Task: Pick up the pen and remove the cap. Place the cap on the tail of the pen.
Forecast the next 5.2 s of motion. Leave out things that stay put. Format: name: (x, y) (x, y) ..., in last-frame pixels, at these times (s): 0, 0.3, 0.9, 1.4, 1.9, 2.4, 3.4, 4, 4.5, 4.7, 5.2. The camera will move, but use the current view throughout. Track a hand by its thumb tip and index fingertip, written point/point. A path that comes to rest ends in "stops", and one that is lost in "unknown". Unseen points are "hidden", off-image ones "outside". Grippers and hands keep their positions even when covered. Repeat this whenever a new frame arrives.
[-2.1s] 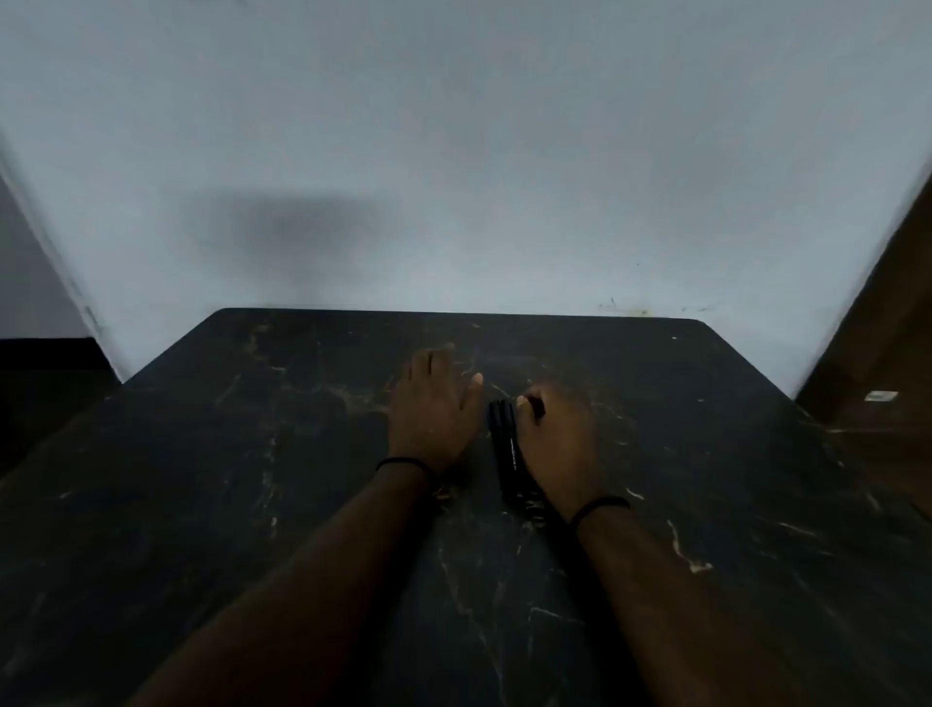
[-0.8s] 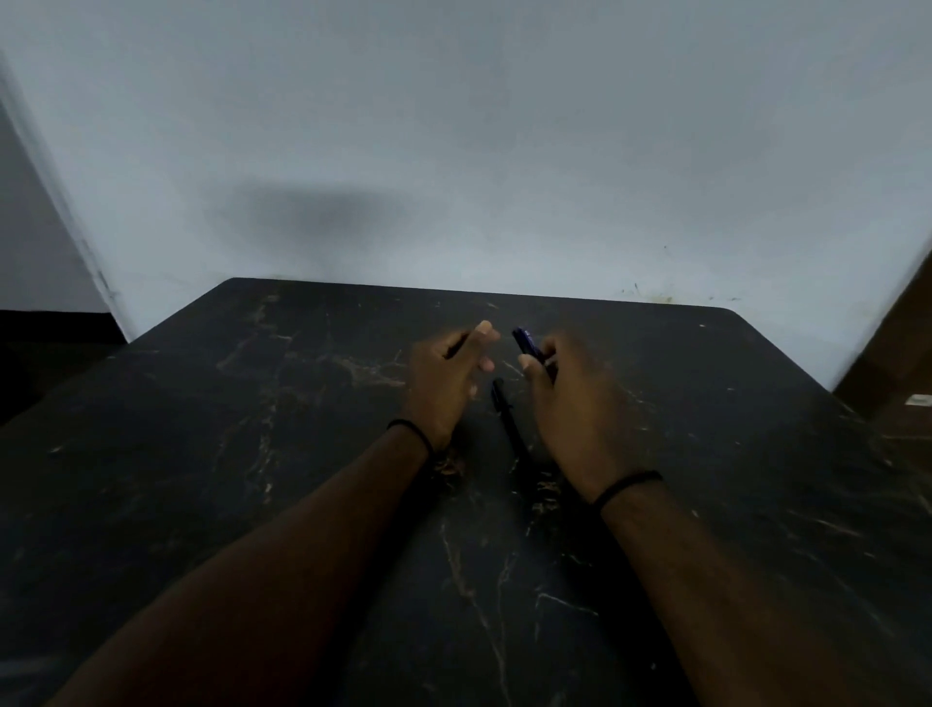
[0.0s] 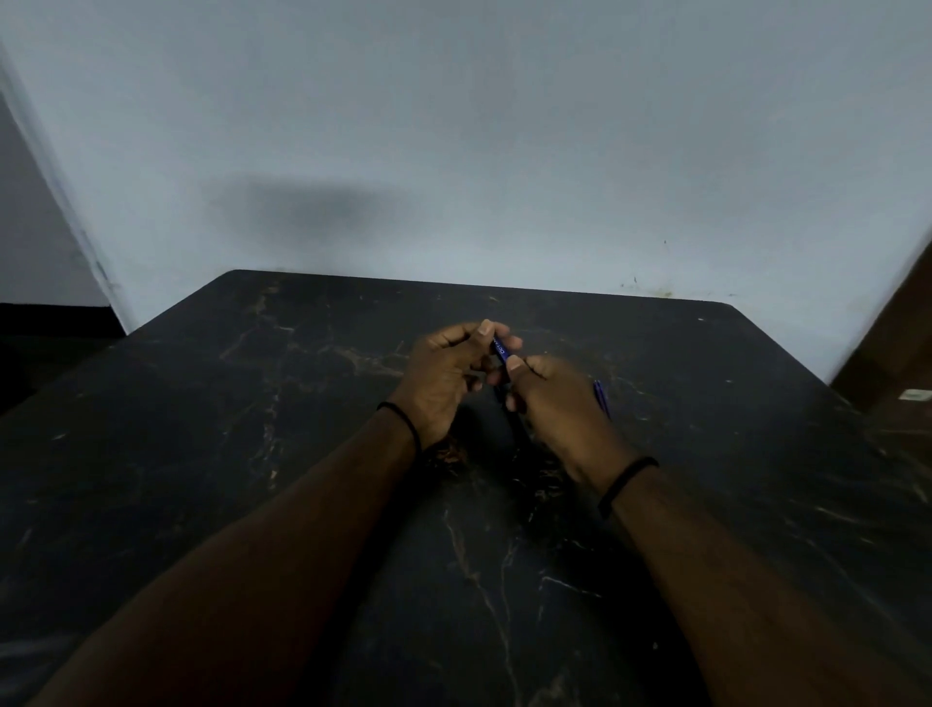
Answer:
black pen barrel: hidden hidden hidden hidden hidden (530, 346) (522, 386) (520, 381) (528, 392) stops
black pen cap with blue clip: (501, 351) (500, 351) (493, 344) (447, 341) hidden hidden hidden hidden hidden hidden hidden
black pen grip section with blue tip: hidden hidden hidden (507, 351) (511, 350) (516, 320) (490, 325) (490, 322) (497, 322) (492, 322) (483, 324)
left hand: (492, 325)/(510, 333) (490, 329)/(513, 333) (482, 324)/(499, 334) (434, 313)/(447, 330) (438, 355)/(429, 367) (495, 323)/(510, 319) (493, 325)/(511, 325) (492, 320)/(505, 325) (490, 318)/(517, 314) (489, 322)/(510, 316) (477, 322)/(495, 316)
right hand: (513, 353)/(500, 394) (511, 355)/(496, 393) (504, 349)/(508, 401) (523, 347)/(525, 392) (524, 348)/(527, 388) (538, 338)/(518, 334) (506, 354)/(499, 379) (510, 342)/(506, 374) (516, 348)/(492, 371) (510, 353)/(486, 374) (508, 355)/(492, 374)

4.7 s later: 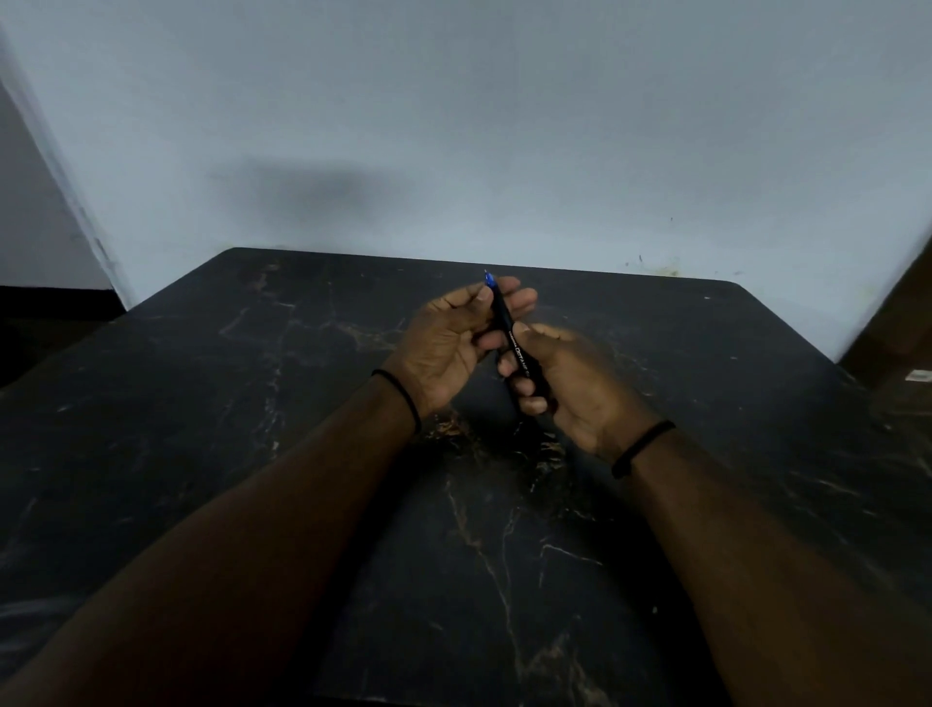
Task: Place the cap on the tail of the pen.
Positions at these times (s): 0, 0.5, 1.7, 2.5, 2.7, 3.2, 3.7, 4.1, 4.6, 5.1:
left hand: (492, 295)/(514, 288) (480, 295)/(498, 288) (482, 304)/(499, 299) (482, 304)/(500, 300) (484, 304)/(500, 298) (486, 305)/(502, 300) (483, 304)/(500, 298) (480, 301)/(497, 295) stops
right hand: (513, 326)/(489, 348) (511, 328)/(494, 348) (503, 339)/(504, 344) (510, 332)/(502, 349) (512, 323)/(501, 345) (513, 320)/(497, 344) (509, 329)/(495, 347) (502, 337)/(501, 344) (505, 338)/(499, 349) (504, 345)/(505, 349)

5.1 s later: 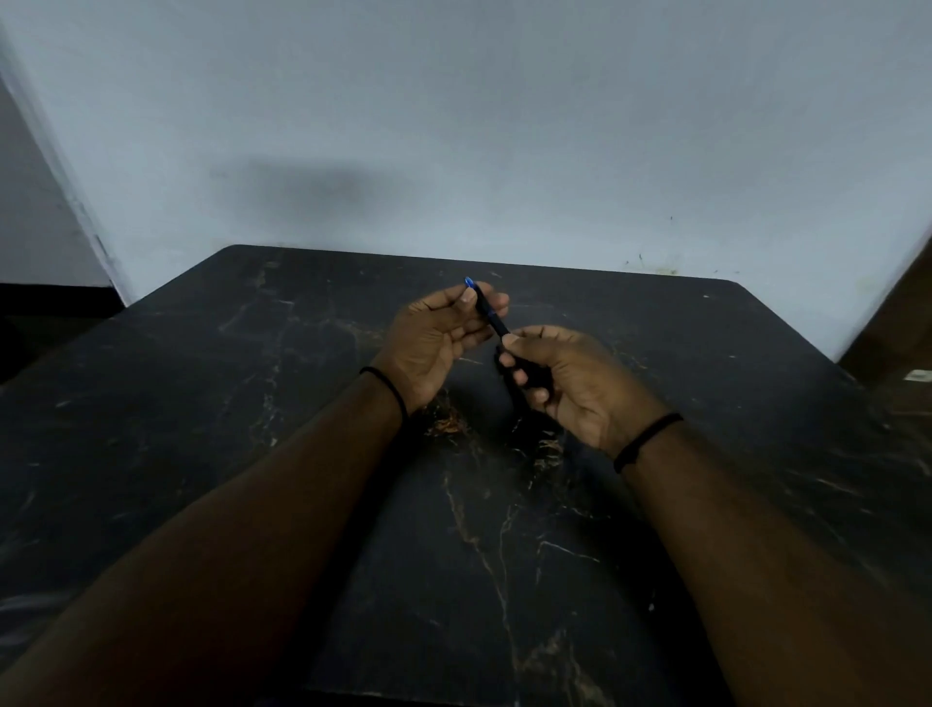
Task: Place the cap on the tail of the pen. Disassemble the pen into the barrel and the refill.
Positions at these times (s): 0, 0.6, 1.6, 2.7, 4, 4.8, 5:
black pen barrel: (530, 369) (532, 368) (535, 376) (547, 364) (533, 336) stops
black pen grip section with blue tip: (481, 299) (485, 299) (457, 287) (419, 364) stops
blue ink refill: hidden hidden (491, 321) (520, 302) (640, 372) stops
left hand: (474, 298)/(491, 292) (478, 300)/(495, 294) (446, 271)/(464, 282) (429, 296)/(414, 334) (544, 350)/(542, 335) stops
right hand: (502, 342)/(504, 347) (501, 339)/(499, 343) (502, 331)/(493, 344) (530, 315)/(521, 321) (628, 344)/(643, 367) (655, 371)/(644, 386) (654, 372)/(654, 389)

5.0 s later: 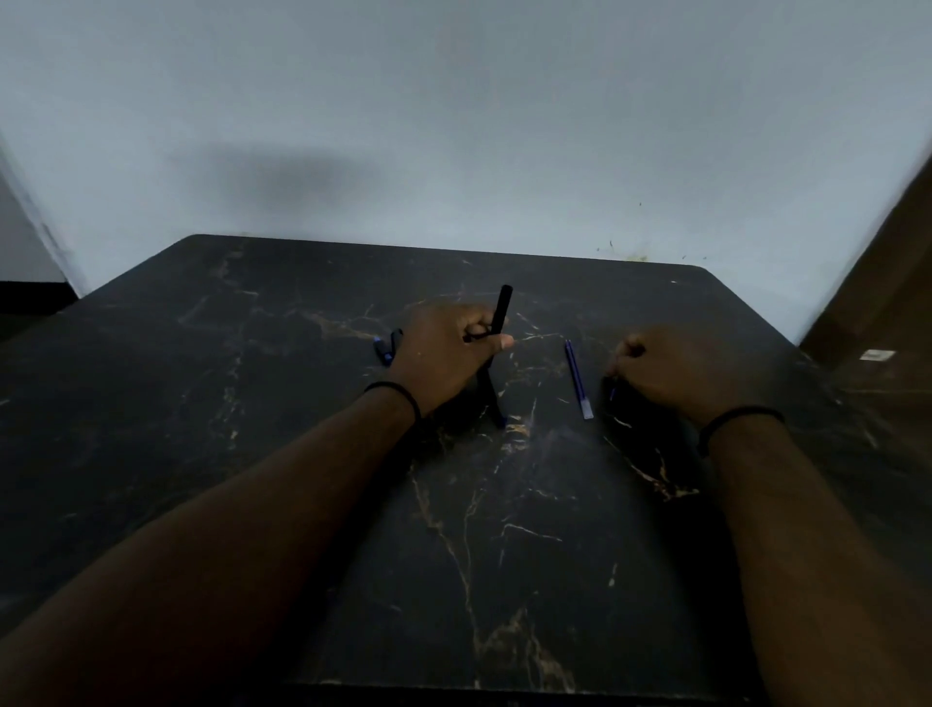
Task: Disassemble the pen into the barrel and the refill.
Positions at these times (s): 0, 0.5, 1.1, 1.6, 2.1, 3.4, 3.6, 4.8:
blue ink refill: (611, 357) (614, 357) (600, 361) (611, 379) hidden (572, 391) stops
blue ink refill with clear end: (578, 380) (578, 380) (578, 380) (578, 380) (567, 379) (565, 271) (584, 262) (572, 233)
left hand: (506, 336)/(506, 322) (504, 336)/(502, 325) (505, 338)/(503, 325) (506, 336)/(503, 324) (504, 336)/(501, 324) (492, 322)/(488, 316) (490, 321)/(486, 319) (504, 328)/(498, 325)
right hand: (621, 355)/(621, 372) (617, 368)/(634, 383) (607, 378)/(632, 391) (601, 340)/(626, 372) (572, 366)/(583, 369) (561, 279)/(556, 277) (576, 261)/(559, 281) (569, 294)/(576, 210)

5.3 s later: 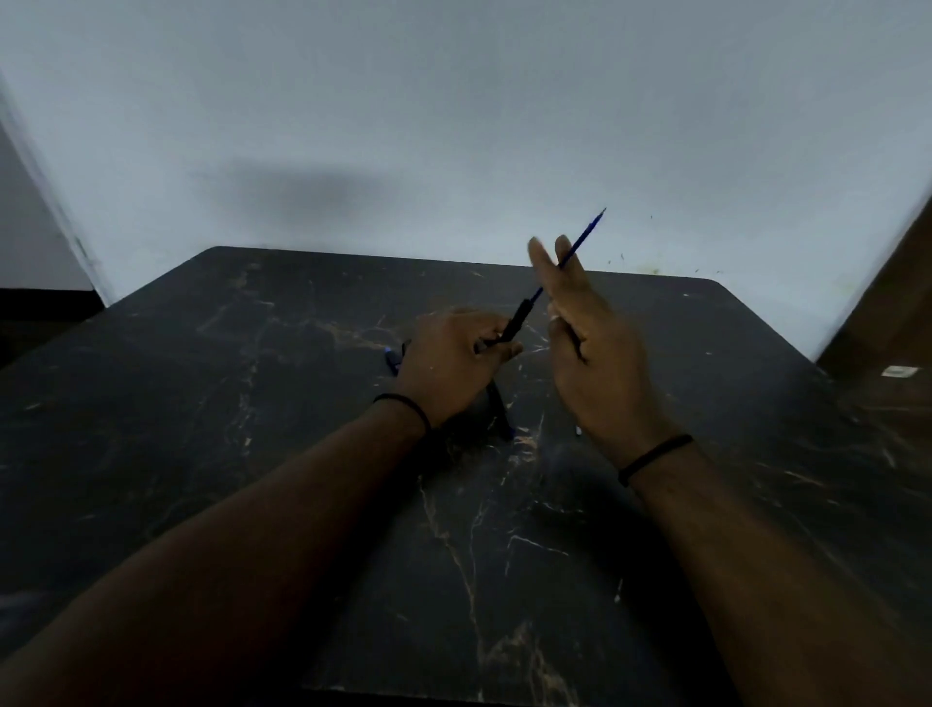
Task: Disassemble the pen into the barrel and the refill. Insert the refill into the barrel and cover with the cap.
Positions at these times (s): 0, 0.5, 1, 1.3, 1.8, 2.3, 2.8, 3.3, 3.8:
black pen barrel: (510, 329) (523, 333) (524, 359) (519, 367) (516, 372) (514, 374) (532, 365) (529, 369) (528, 359)
black pen grip section with blue tip: (393, 360) (393, 360) (393, 360) hidden hidden hidden (432, 313) (447, 317) (462, 317)
blue ink refill with clear end: (562, 262) (544, 287) (520, 298) (511, 306) (504, 311) (503, 313) (483, 338) (477, 344) (491, 337)
left hand: (514, 340)/(508, 334) (529, 344)/(531, 343) (381, 331)/(365, 339) (393, 330)/(378, 346) (415, 330)/(386, 337) (415, 332)/(385, 335) (425, 270)/(436, 311) (440, 274)/(452, 315) (472, 291)/(472, 323)
right hand: (560, 322)/(543, 244) (527, 317)/(535, 303) (514, 327)/(519, 326) (510, 330)/(509, 331) (504, 337)/(503, 341) (502, 340)/(505, 346) (497, 347)/(496, 346) (495, 356)/(493, 368) (503, 345)/(505, 343)

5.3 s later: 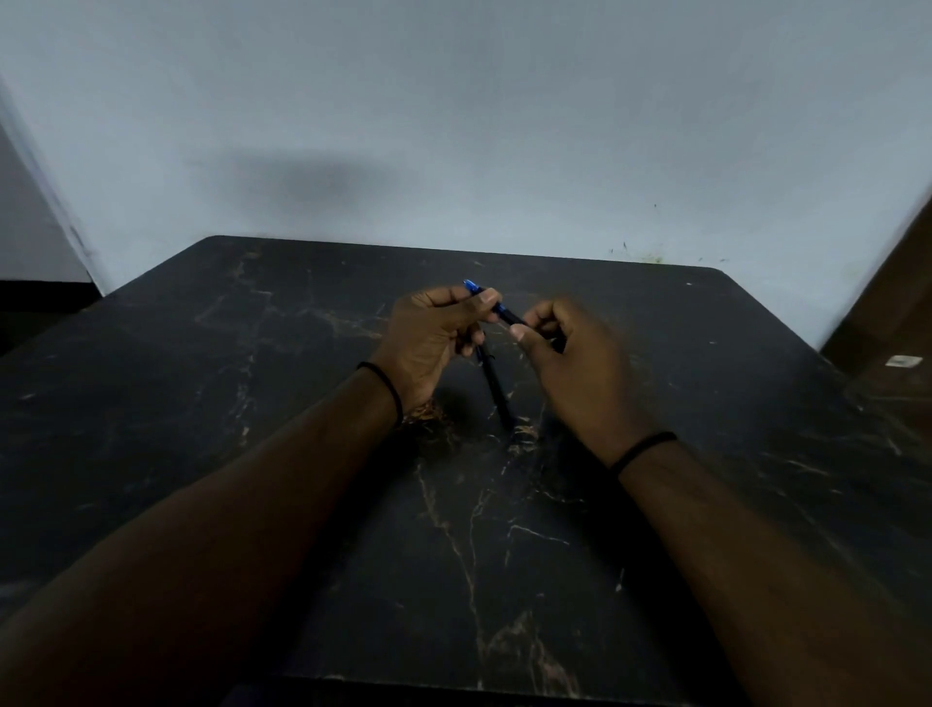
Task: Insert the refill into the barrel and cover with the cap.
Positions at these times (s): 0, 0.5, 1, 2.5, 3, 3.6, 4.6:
black pen barrel: (545, 337) (545, 335) (544, 336) (528, 331) (528, 329) (527, 330) (521, 332)
black pen grip section with blue tip: (484, 296) (483, 296) (480, 295) (470, 291) (463, 290) (470, 289) (490, 285)
left hand: (488, 298)/(496, 302) (487, 299)/(497, 304) (484, 298)/(495, 302) (474, 295)/(485, 297) (465, 291)/(478, 292) (473, 286)/(485, 293) (413, 252)/(418, 290)
right hand: (517, 328)/(526, 337) (520, 326)/(522, 348) (522, 321)/(523, 351) (505, 342)/(527, 315) (511, 335)/(525, 320) (513, 333)/(523, 331) (513, 327)/(514, 342)

